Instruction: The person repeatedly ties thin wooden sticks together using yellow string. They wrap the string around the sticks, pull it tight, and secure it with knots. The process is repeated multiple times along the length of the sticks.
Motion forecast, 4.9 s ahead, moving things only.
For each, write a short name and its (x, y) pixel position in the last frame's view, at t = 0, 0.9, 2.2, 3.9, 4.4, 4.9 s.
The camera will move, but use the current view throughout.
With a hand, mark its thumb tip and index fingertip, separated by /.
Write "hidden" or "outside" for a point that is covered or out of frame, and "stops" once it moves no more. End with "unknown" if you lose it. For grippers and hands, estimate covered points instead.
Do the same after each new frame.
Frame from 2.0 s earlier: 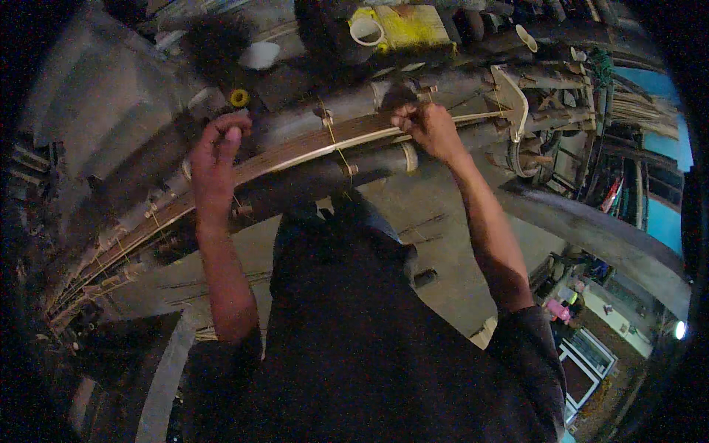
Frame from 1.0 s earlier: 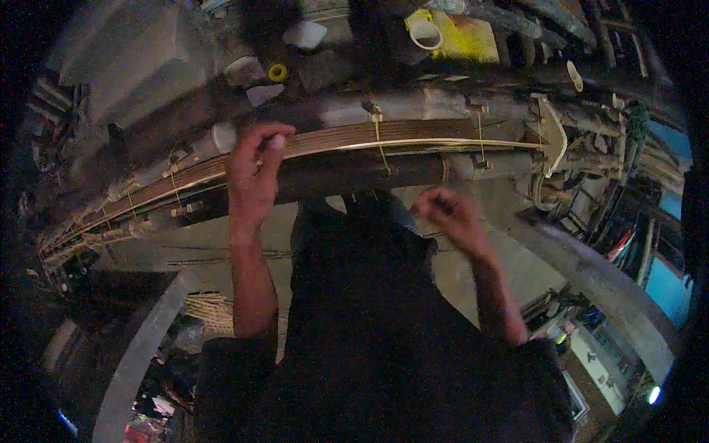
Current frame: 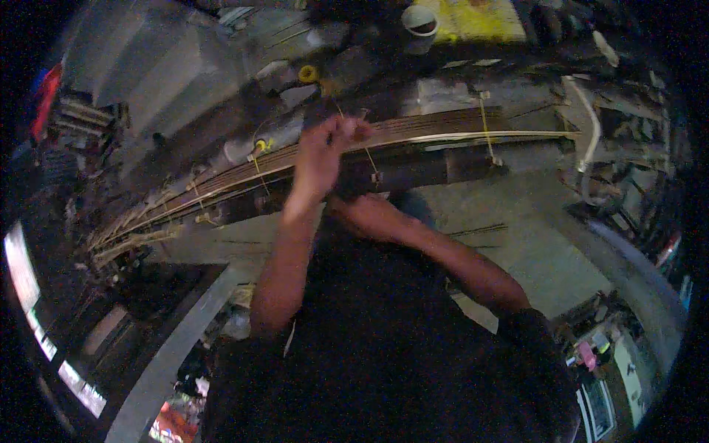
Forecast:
yellow string: (369, 157) (432, 124) stops
yellow string: (260, 175) (260, 175) (295, 162) (171, 209) stops
left hand: (355, 118)/(358, 125) (221, 263)/(227, 254) (270, 83)/(274, 85) (198, 153)/(206, 147) (149, 147)/(160, 143) (163, 209)/(165, 200)
right hand: (350, 221)/(336, 211) (309, 240)/(309, 223) (293, 250)/(284, 235) (218, 206)/(213, 197) (224, 250)/(226, 245) (228, 246)/(223, 241)

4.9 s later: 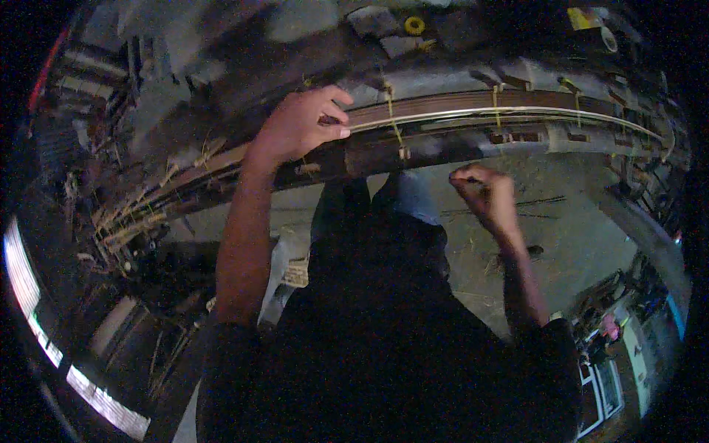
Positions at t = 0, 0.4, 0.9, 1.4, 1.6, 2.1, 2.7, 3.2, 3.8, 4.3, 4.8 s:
yellow string: (395, 124) (395, 124) (395, 124) (395, 124) (395, 124) (407, 66) (387, 86) (381, 121) (385, 227) (319, 91) (323, 131)
left hand: (342, 118)/(342, 106) (191, 102)/(187, 98) (219, 170)/(223, 163) (206, 180)/(212, 175) (212, 177)/(216, 169) (397, 118)/(384, 108) (385, 118)/(376, 109) (387, 29)/(388, 40) (290, 133)/(293, 123) (302, 132)/(296, 130) (294, 47)/(297, 65)
right hand: (460, 190)/(456, 183) (372, 165)/(369, 161) (361, 116)/(359, 116) (372, 147)/(371, 147) (420, 196)/(417, 193) (323, 97)/(313, 74) (365, 26)/(359, 45) (421, 134)/(411, 118) (302, 205)/(304, 187) (257, 85)/(268, 91) (331, 144)/(318, 132)

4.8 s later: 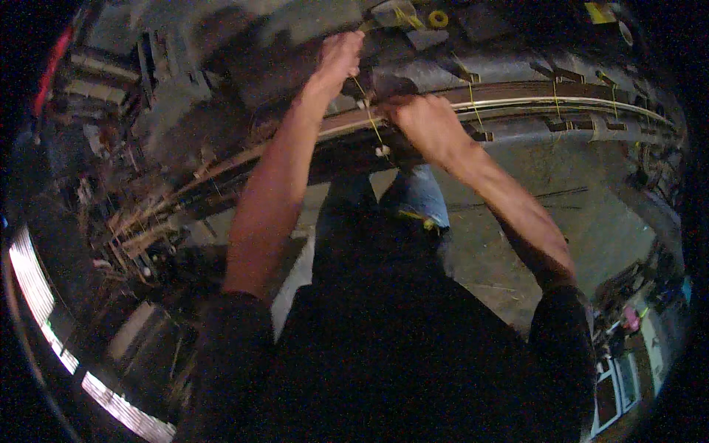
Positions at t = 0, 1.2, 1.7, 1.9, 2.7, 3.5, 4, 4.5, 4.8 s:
yellow string: (371, 122) (227, 102) (280, 146) (264, 156) (212, 190) stops
yellow string: (376, 126) (376, 126) (376, 126) (376, 126) (376, 126) (226, 193) (182, 207) stops
left hand: (356, 31)/(359, 50) (272, 152)/(274, 147) (271, 75)/(272, 85) (227, 98)/(235, 92) (222, 179)/(221, 170) (205, 175)/(218, 173) (160, 133)/(165, 125) (139, 201)/(145, 195) (146, 206)/(152, 201)
right hand: (404, 129)/(392, 116) (254, 165)/(261, 163) (291, 206)/(288, 198) (323, 132)/(317, 120) (222, 210)/(225, 198) (244, 227)/(241, 220) (234, 224)/(238, 223) (230, 224)/(234, 220) (202, 191)/(194, 186)

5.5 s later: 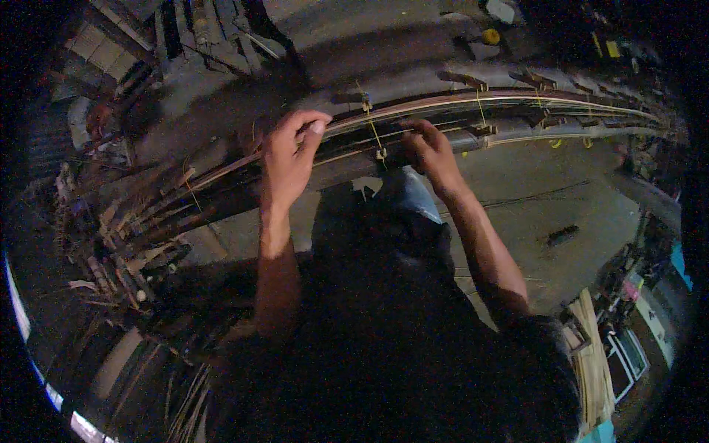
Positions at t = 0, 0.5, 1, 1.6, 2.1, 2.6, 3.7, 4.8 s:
yellow string: (373, 127) (373, 180) (371, 235) (367, 127) stops
left hand: (326, 123)/(327, 116) (364, 118)/(361, 115) (369, 116)/(362, 113) (327, 36)/(328, 40) (199, 160)/(212, 155) (203, 175)/(215, 171) (200, 194)/(207, 186) (249, 156)/(252, 154)
right hand: (415, 141)/(409, 145) (356, 143)/(341, 124) (359, 158)/(351, 146) (357, 167)/(360, 165) (370, 134)/(362, 140) (373, 119)/(370, 124) (337, 170)/(342, 158) (276, 230)/(272, 224)

